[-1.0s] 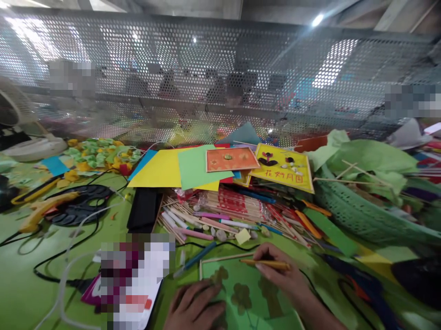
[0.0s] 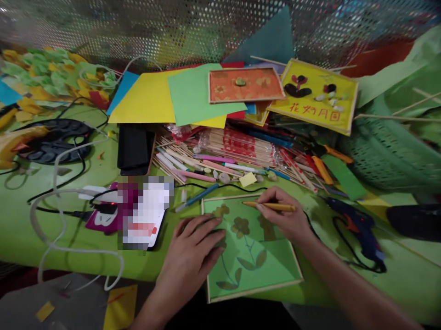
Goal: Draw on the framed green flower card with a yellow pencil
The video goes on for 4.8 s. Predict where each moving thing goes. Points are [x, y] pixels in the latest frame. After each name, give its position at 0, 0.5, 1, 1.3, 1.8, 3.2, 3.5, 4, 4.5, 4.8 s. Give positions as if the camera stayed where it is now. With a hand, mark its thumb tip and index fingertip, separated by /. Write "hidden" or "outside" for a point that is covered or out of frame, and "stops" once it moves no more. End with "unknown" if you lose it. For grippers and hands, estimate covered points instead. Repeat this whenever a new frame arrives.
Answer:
left hand: [221, 245]/[228, 236] [221, 244]/[228, 236] [220, 245]/[228, 236] [220, 245]/[227, 236] [221, 246]/[228, 236] [220, 244]/[228, 236] [218, 244]/[225, 236] [214, 237]/[218, 230] stops

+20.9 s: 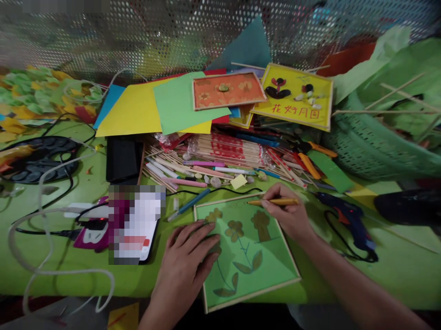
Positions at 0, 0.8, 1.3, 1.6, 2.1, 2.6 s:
left hand: [212, 253]/[221, 242] [211, 248]/[213, 236] [211, 247]/[214, 237] [211, 251]/[219, 240] stops

